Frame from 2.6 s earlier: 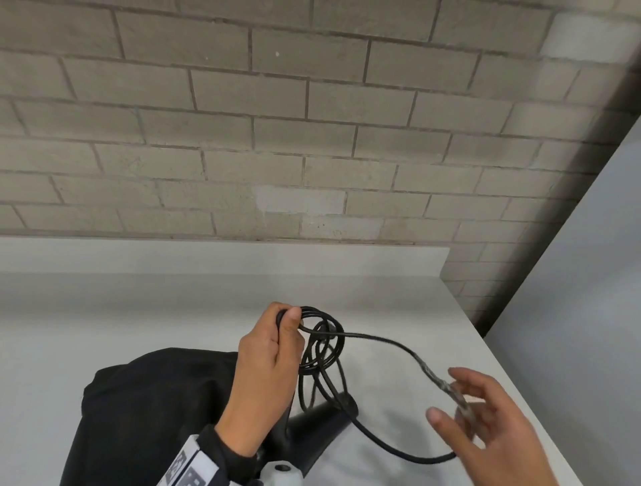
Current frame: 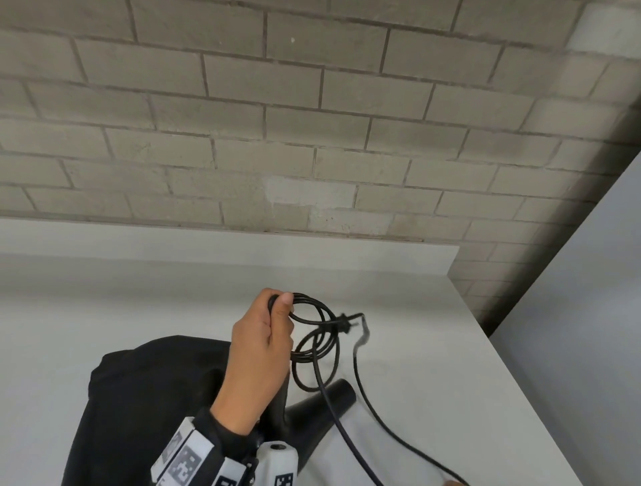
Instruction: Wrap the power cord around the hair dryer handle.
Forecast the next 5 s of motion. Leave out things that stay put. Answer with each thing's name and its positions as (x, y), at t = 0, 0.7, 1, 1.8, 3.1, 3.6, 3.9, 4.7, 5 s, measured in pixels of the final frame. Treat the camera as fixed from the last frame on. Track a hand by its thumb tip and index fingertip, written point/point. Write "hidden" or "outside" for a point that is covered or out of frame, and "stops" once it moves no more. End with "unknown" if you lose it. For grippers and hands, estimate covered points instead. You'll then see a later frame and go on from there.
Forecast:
black power cord: (319, 336) (320, 333) (315, 332) (311, 330) (349, 361) (340, 357) (343, 359) (329, 332) (340, 347)
black hair dryer: (303, 425) (307, 430) (295, 431) (303, 428) (317, 447) (312, 445) (316, 438) (313, 430) (317, 435)
left hand: (290, 296)/(296, 316) (301, 303)/(305, 325) (295, 299)/(299, 322) (289, 301)/(295, 323) (353, 357)/(345, 365) (324, 344)/(326, 364) (325, 336)/(337, 346) (313, 317)/(319, 332) (324, 320)/(336, 314)

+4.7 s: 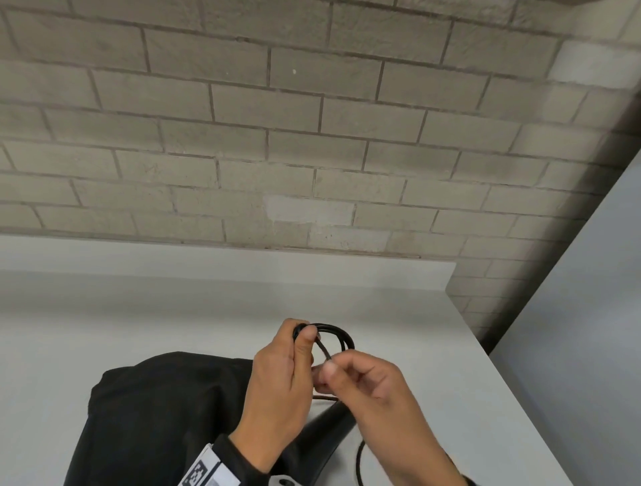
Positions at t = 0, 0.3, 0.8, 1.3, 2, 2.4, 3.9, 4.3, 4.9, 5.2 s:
black power cord: (329, 346) (339, 360) (333, 360) (339, 358) (338, 364) (351, 379) hidden hidden (311, 357) (328, 364)
black hair dryer: (314, 444) (317, 448) (312, 454) (318, 451) (334, 458) (354, 462) hidden hidden (306, 460) (314, 472)
left hand: (313, 331)/(319, 346) (324, 334)/(335, 329) (319, 329)/(325, 341) (314, 330)/(318, 337) (317, 335)/(320, 343) (344, 354)/(343, 358) unknown
right hand: (324, 363)/(314, 378) (372, 350)/(356, 371) (320, 407)/(321, 415) (438, 411)/(414, 382) (464, 435)/(430, 425) (459, 456)/(471, 440) unknown

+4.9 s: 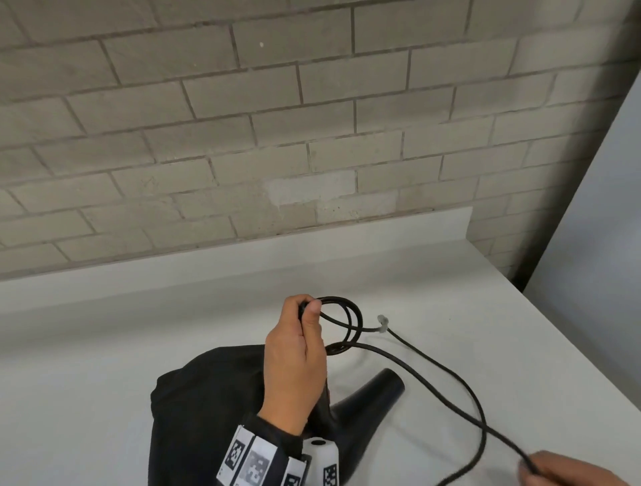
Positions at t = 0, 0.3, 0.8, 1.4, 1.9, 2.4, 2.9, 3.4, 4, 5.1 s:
black power cord: (340, 327) (357, 331) (359, 331) (358, 327) (354, 326) (364, 329) (372, 339) (373, 343) (365, 328) (363, 337)
black hair dryer: (355, 421) (364, 430) (364, 429) (367, 421) (369, 425) (378, 432) (384, 433) (384, 433) (374, 432) (369, 436)
left hand: (311, 304)/(323, 310) (335, 311)/(341, 313) (342, 311)/(343, 312) (336, 309)/(339, 309) (336, 308)/(340, 316) (375, 330)/(362, 332) (365, 331)/(365, 338) (354, 325)/(359, 325) (355, 323)/(357, 330) (344, 317)/(347, 319)

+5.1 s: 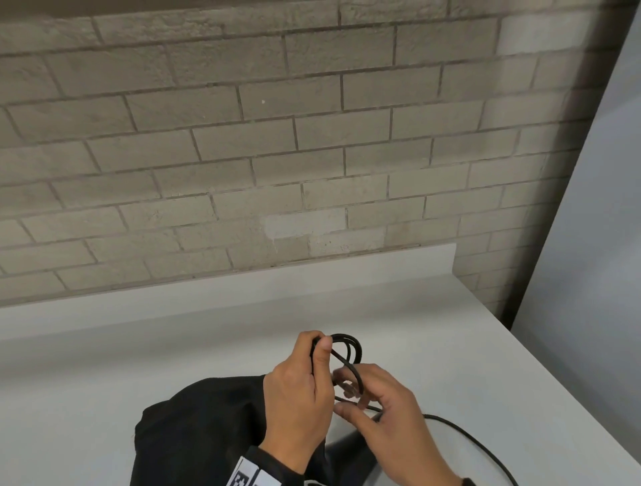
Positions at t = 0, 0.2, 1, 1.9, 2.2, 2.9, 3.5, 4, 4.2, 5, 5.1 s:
black power cord: (345, 363) (345, 361) (344, 358) (343, 364) (344, 363) (352, 362) (344, 353) (342, 360) (357, 369) (343, 359) (345, 359)
black hair dryer: (347, 460) (347, 456) (355, 454) (357, 439) (361, 443) (349, 450) (353, 445) (344, 458) (353, 454) stops
right hand: (335, 406)/(326, 386) (344, 398)/(338, 394) (439, 407)/(444, 399) (438, 439)/(444, 461) (467, 466)/(487, 479) (351, 422)/(343, 431) outside/(481, 451) (357, 401)/(345, 426) (395, 430)/(384, 440) (422, 400)/(425, 361) (379, 401)/(376, 363)

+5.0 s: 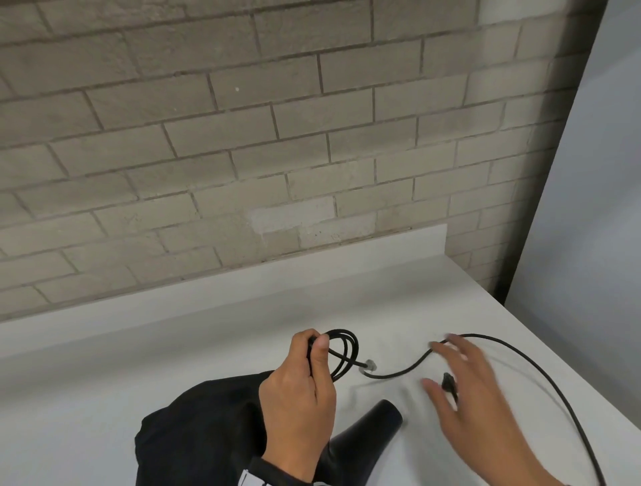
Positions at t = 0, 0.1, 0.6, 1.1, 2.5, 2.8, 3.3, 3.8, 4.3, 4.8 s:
black power cord: (340, 355) (343, 355) (348, 358) (359, 364) (361, 368) (350, 362) (349, 355) (354, 365) (342, 353) (349, 361)
black hair dryer: (356, 448) (358, 449) (360, 452) (372, 458) (373, 461) (361, 464) (360, 460) (370, 457) (355, 465) (375, 447)
left hand: (322, 339)/(327, 345) (325, 339)/(329, 344) (329, 338)/(331, 348) (370, 358)/(355, 368) (354, 354)/(350, 364) (347, 351)/(343, 366) (342, 347)/(338, 358) (342, 348)/(342, 344) (331, 350)/(332, 343) (344, 357)/(341, 335)
right hand: (423, 387)/(424, 348) (380, 392)/(375, 355) (378, 350)/(355, 346) (344, 306)/(333, 311) (358, 374)/(350, 360) (358, 372)/(357, 355) (345, 380)/(335, 383) (353, 366)/(346, 381) (341, 362)/(331, 379) (363, 337)/(352, 364)

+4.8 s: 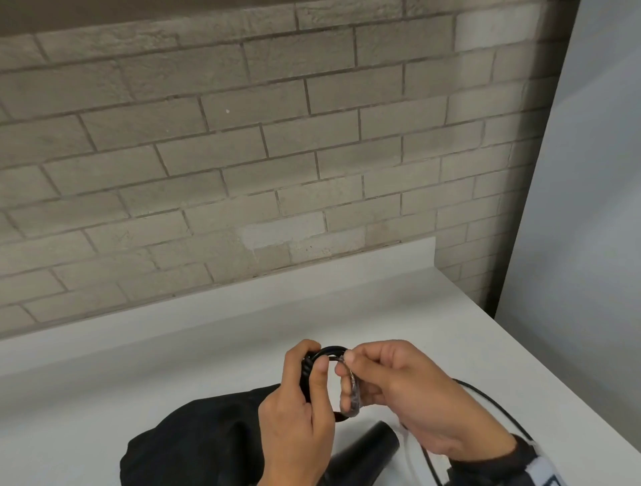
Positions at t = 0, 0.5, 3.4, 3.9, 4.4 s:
black power cord: (333, 376) (330, 368) hidden hidden (294, 367)
black hair dryer: (357, 462) (348, 464) hidden hidden (327, 455)
right hand: (346, 352)/(335, 379) (320, 428)/(317, 372) unknown

